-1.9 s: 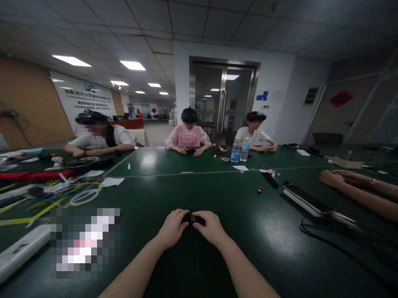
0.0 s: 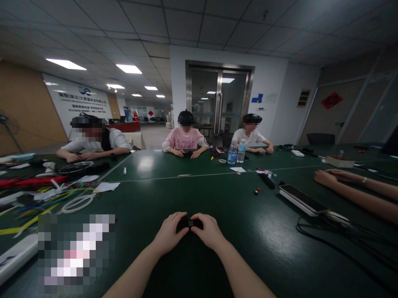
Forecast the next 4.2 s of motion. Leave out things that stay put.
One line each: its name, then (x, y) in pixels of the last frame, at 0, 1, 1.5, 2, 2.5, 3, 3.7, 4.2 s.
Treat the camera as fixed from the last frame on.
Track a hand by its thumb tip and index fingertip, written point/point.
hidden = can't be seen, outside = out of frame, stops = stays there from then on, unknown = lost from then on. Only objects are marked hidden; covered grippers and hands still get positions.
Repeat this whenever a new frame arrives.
small dark detachable piece: hidden hidden hidden (203, 211) (214, 204) hidden hidden hidden
right hand: (193, 229)/(191, 220) (191, 229)/(190, 220) (192, 228)/(189, 222) (201, 214)/(200, 207) (212, 206)/(214, 201) (194, 222)/(192, 216) (192, 230)/(189, 218) (193, 229)/(189, 221)

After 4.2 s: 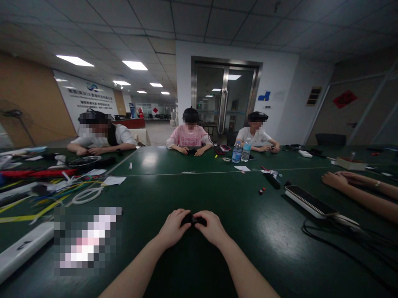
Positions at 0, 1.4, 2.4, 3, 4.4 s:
small dark detachable piece: hidden hidden (212, 203) (205, 210) hidden
right hand: (197, 225)/(193, 217) (196, 224)/(193, 218) (213, 205)/(212, 199) (204, 211)/(203, 206) (195, 225)/(193, 217)

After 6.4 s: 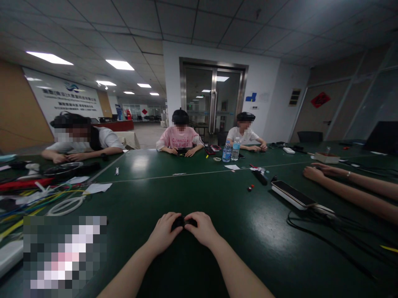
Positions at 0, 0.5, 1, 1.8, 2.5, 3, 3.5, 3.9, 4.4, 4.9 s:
small dark detachable piece: hidden hidden hidden (196, 209) (210, 200) (205, 202) hidden hidden hidden hidden
right hand: (186, 226)/(184, 220) (186, 225)/(184, 219) (187, 224)/(184, 219) (194, 212)/(191, 208) (212, 204)/(212, 196) (204, 205)/(205, 197) (190, 218)/(187, 212) (187, 224)/(184, 217) stops

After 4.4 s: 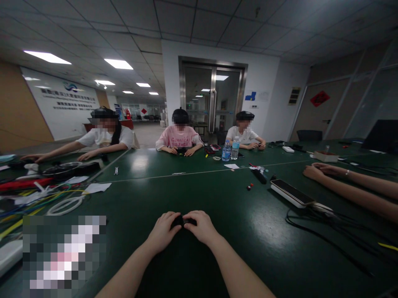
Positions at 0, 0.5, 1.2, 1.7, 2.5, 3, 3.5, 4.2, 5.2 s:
small dark detachable piece: hidden hidden hidden hidden hidden hidden (195, 208) (204, 204) hidden
right hand: (186, 225)/(183, 217) (186, 225)/(183, 218) (186, 225)/(182, 219) (186, 225)/(183, 218) (186, 225)/(184, 219) (186, 223)/(184, 219) (193, 212)/(193, 204) (203, 203)/(203, 200) (185, 223)/(182, 218)

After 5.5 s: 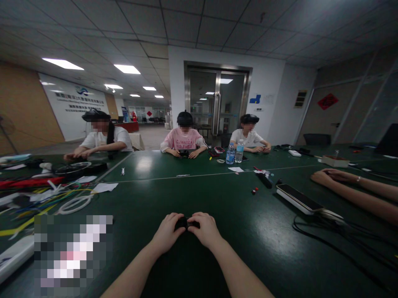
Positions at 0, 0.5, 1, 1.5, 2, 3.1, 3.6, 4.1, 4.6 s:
right hand: (190, 228)/(186, 221) (190, 227)/(187, 219) (190, 227)/(189, 217) (191, 227)/(189, 217) (190, 227)/(189, 219) (206, 209)/(206, 204) (207, 209)/(206, 204) (205, 210)/(205, 205) (202, 213)/(201, 209)

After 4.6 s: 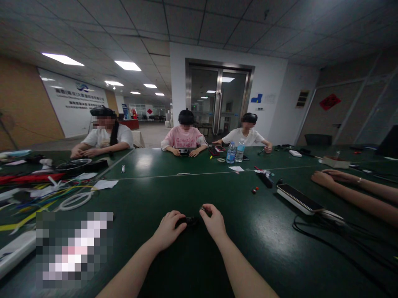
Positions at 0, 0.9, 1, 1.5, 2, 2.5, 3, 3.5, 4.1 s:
right hand: (202, 211)/(201, 207) (190, 224)/(187, 220) (190, 228)/(187, 221) (190, 227)/(186, 220) (189, 227)/(186, 220) (193, 225)/(188, 215) (194, 224)/(189, 214) stops

